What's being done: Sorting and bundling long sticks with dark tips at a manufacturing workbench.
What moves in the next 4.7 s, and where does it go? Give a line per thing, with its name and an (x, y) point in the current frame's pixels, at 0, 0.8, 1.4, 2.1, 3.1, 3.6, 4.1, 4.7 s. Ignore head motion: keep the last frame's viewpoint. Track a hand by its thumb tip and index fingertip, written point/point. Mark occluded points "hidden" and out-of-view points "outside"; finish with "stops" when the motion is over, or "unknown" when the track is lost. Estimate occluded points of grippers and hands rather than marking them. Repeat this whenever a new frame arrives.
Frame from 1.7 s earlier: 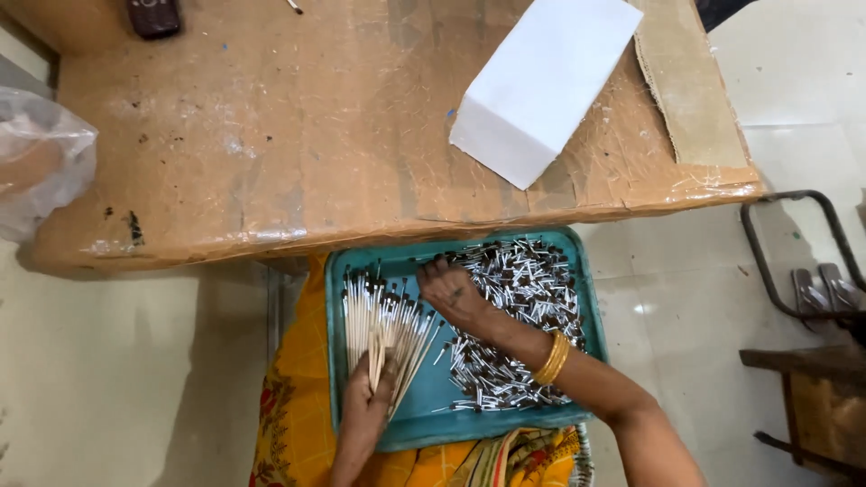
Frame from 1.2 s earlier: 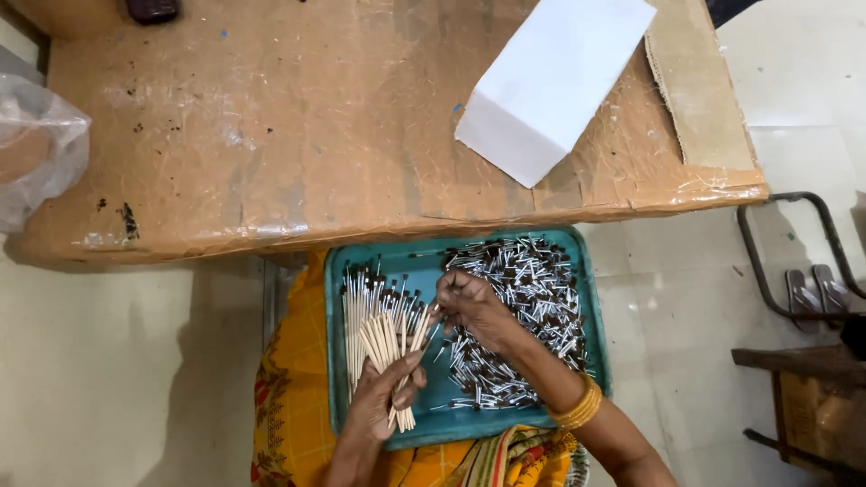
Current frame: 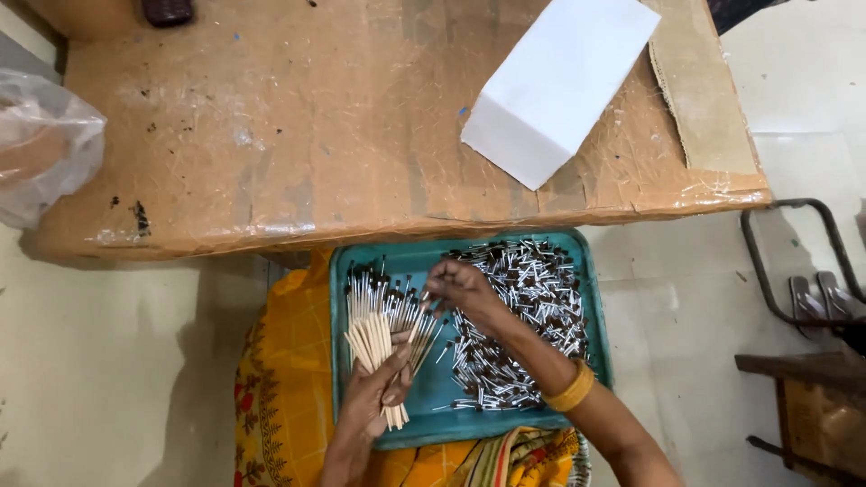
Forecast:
bundle of plain wooden sticks: (379, 358) (400, 365) (397, 356) (404, 363) (389, 362) (369, 362) (393, 357) (373, 368)
left hand: (402, 352)/(407, 337) (403, 373)/(401, 349) (423, 356)/(419, 355) (431, 363)/(430, 355) (395, 377)/(400, 360) (399, 360)/(401, 343) (427, 364)/(430, 352) (389, 374)/(398, 370)
right hand: (431, 283)/(430, 285) (459, 296)/(445, 289) (456, 288)/(454, 288) (465, 303)/(466, 306) (458, 289)/(459, 277) (447, 283)/(444, 281) (448, 312)/(450, 315) (440, 284)/(439, 273)

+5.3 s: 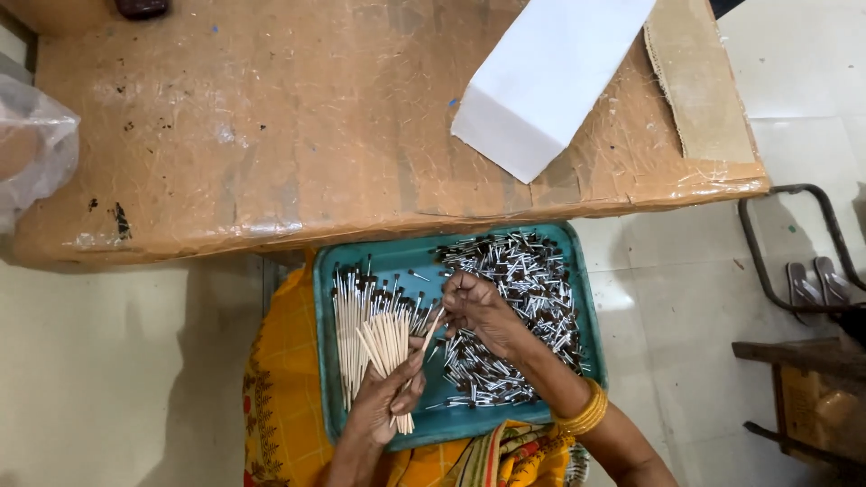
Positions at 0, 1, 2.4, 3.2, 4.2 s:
bundle of plain wooden sticks: (390, 357) (367, 366) (367, 366) (384, 361) (418, 372)
left hand: (416, 359)/(421, 345) (388, 363)/(395, 349) (382, 379)/(375, 365) (403, 362)/(410, 351) (416, 379)/(420, 357)
right hand: (448, 296)/(450, 299) (411, 290)/(412, 288) (467, 274)/(450, 259) (435, 303)/(428, 290) (437, 316)/(439, 322)

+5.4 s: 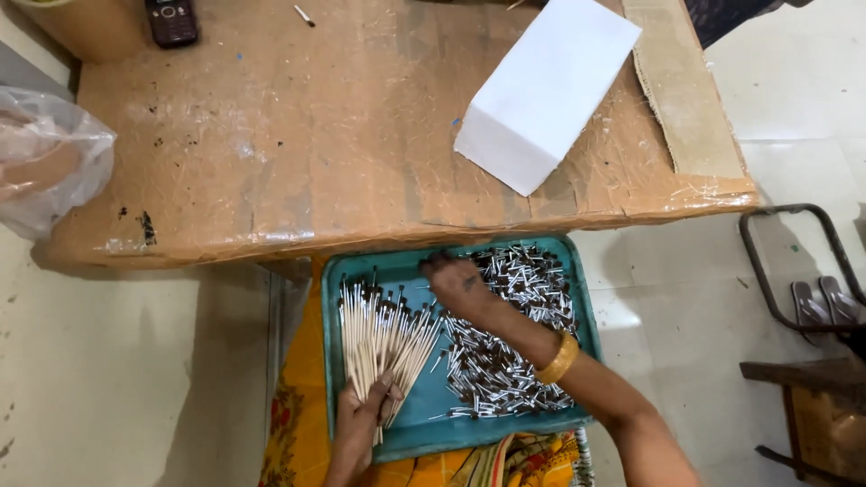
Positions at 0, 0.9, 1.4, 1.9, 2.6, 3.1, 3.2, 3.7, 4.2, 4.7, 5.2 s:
bundle of plain wooden sticks: (365, 379) (398, 360) (424, 371) (376, 380) (396, 365) (382, 374) (383, 372) (401, 364) (392, 376) (388, 364) (393, 362)
single dark-tipped wooden stick: hidden hidden hidden hidden (440, 331) (431, 357) stops
left hand: (387, 371)/(393, 356) (423, 358)/(425, 343) (427, 367)/(429, 339) (389, 379)/(394, 366) (427, 365)/(429, 355) (396, 379)/(403, 368) (396, 374)/(405, 371) (421, 365)/(429, 352) (398, 381)/(392, 362) (406, 360)/(411, 353) (422, 360)/(426, 351)
right hand: (439, 281)/(430, 273) (443, 307)/(445, 312) (439, 307)/(450, 311) (425, 288)/(428, 281) (446, 311)/(446, 314) (430, 289)/(433, 278) (438, 294)/(432, 276) (451, 306)/(450, 309) (436, 293)/(439, 285) (436, 282)/(436, 278) (441, 313)/(443, 316)

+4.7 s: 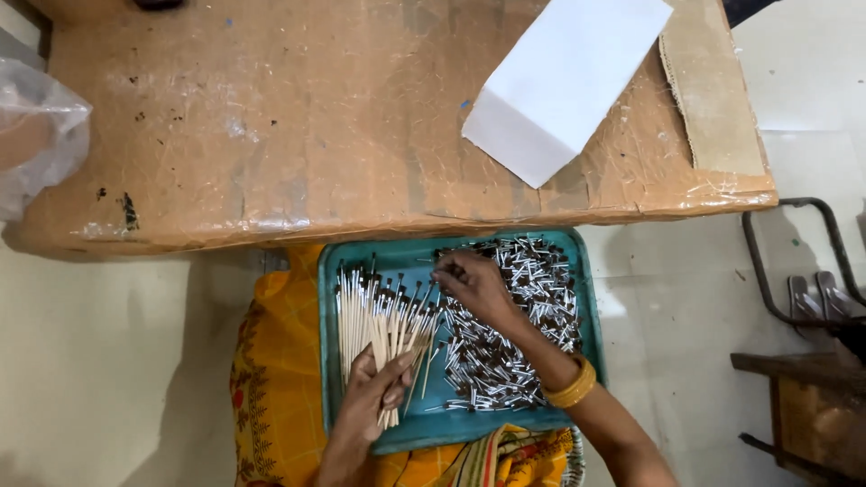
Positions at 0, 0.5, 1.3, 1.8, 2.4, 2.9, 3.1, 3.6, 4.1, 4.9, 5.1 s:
bundle of plain wooden sticks: (384, 357) (390, 355) (381, 364) (389, 360) (362, 372) (389, 354) (394, 356) (387, 360) (375, 363) (375, 365) (366, 365)
left hand: (403, 354)/(408, 347) (420, 355)/(423, 344) (401, 358)/(403, 355) (418, 369)/(423, 354) (376, 375)/(372, 363) (409, 350)/(415, 337) (412, 352)/(422, 338) (386, 374)/(389, 348) (396, 359)/(400, 354) (382, 372)/(374, 348) (381, 369)/(385, 361)
right hand: (438, 274)/(438, 270) (441, 307)/(443, 310) (429, 284)/(429, 286) (438, 315)/(441, 320) (446, 278)/(438, 270) (449, 288)/(450, 283) (452, 292)/(452, 294) (431, 292)/(422, 288) (426, 291)/(424, 291) (416, 284)/(424, 284) (424, 276)/(425, 274)

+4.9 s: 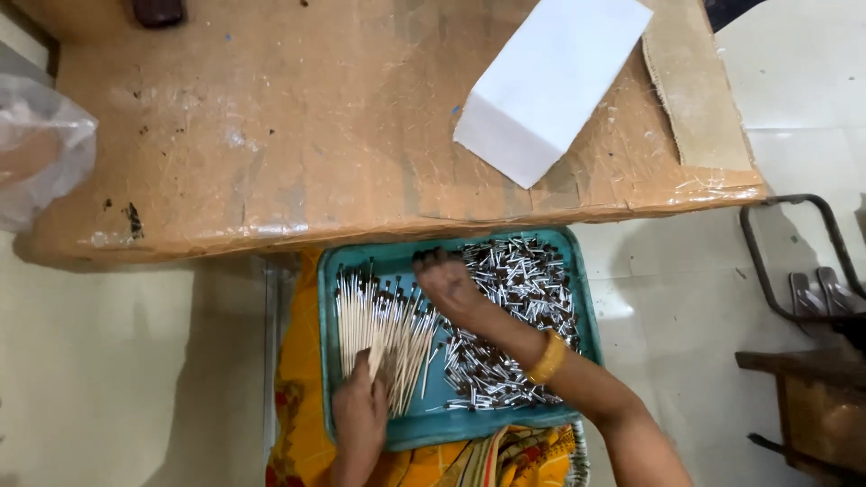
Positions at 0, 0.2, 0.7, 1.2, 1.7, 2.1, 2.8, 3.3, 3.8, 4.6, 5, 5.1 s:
bundle of plain wooden sticks: (375, 363) (367, 363) (391, 359) (384, 361) (393, 354) (356, 366) (374, 357) (390, 356) (407, 356) (388, 361) stops
left hand: (382, 370)/(374, 346) (381, 366)/(385, 359) (409, 355)/(422, 341) (380, 372)/(384, 341) (385, 369)/(391, 341) (371, 363)/(376, 351) (386, 362)/(394, 351) (406, 356)/(412, 345) (410, 370)/(412, 356) (407, 358)/(413, 346) (413, 364)/(421, 354) (412, 363)/(419, 354)
right hand: (413, 283)/(421, 283) (420, 276)/(421, 274) (446, 294)/(447, 298) (417, 340)/(416, 343) (429, 326)/(419, 317) (438, 279)/(430, 273) (453, 278)/(452, 276) (444, 297)/(442, 300) (433, 313)/(434, 319) (438, 294)/(436, 296) (439, 315)/(440, 319) (433, 316)/(433, 322)

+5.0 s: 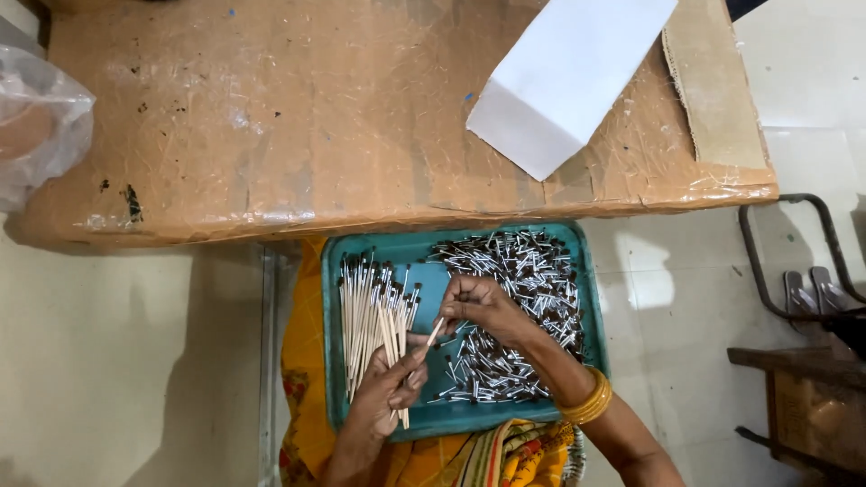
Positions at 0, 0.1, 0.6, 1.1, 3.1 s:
bundle of plain wooden sticks: (396, 354) (393, 350) (370, 345) (384, 353) (396, 329)
single dark-tipped wooden stick: (432, 337) (429, 334) (421, 355) (421, 355) hidden
left hand: (418, 354)/(426, 345) (417, 354)/(424, 345) (381, 349)/(392, 343) (398, 349)/(410, 334) (391, 343)/(383, 351)
right hand: (446, 306)/(447, 310) (439, 307)/(439, 312) (433, 275)/(425, 261) (436, 288)/(431, 290) (414, 277)/(417, 275)

